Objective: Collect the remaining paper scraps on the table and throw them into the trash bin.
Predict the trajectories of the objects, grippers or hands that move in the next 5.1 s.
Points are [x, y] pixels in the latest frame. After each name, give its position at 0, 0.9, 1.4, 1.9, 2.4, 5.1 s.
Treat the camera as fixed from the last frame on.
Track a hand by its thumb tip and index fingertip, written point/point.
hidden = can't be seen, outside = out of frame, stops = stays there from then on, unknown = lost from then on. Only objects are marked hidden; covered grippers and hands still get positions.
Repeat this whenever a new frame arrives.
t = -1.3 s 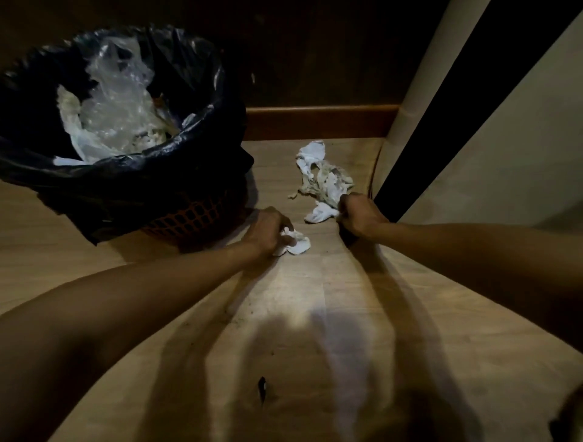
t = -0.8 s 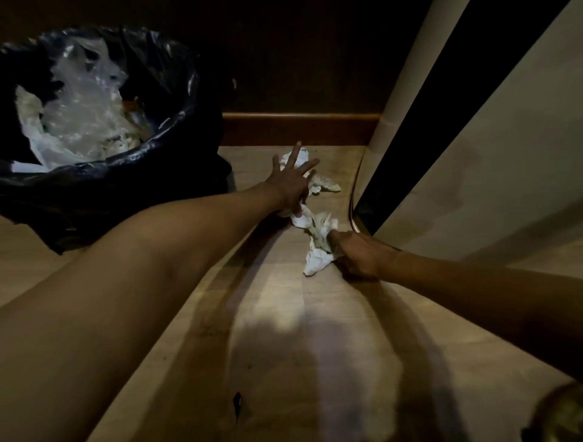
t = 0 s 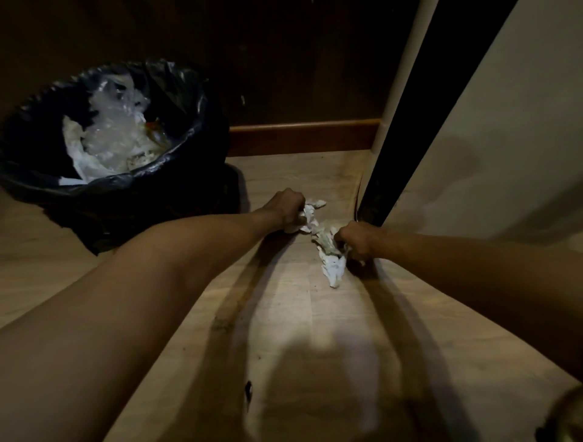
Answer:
crumpled white tissue: [303, 221] [177, 159] outside hidden hidden hidden
large stained crumpled tissue: [331, 253] [270, 110] [142, 76] [164, 138] stops
crumpled off-white tissue: [312, 213] [199, 122] outside [17, 98] hidden [147, 130]
small white paper scrap: hidden [323, 269] [323, 269] [323, 269] hidden [184, 345]
small crumpled paper wad: hidden hidden [32, 245] [32, 245] [32, 245] [61, 241]
left hand: [304, 219]/[297, 211] [204, 121]/[184, 102] [4, 98]/outside [40, 109]/[17, 72] [102, 153]/[91, 130] [88, 235]/[78, 231]
right hand: [351, 255]/[340, 246] [280, 125]/[285, 104] [140, 92]/[141, 66] [186, 96]/[184, 96] [307, 204]/[304, 192] [195, 335]/[199, 328]

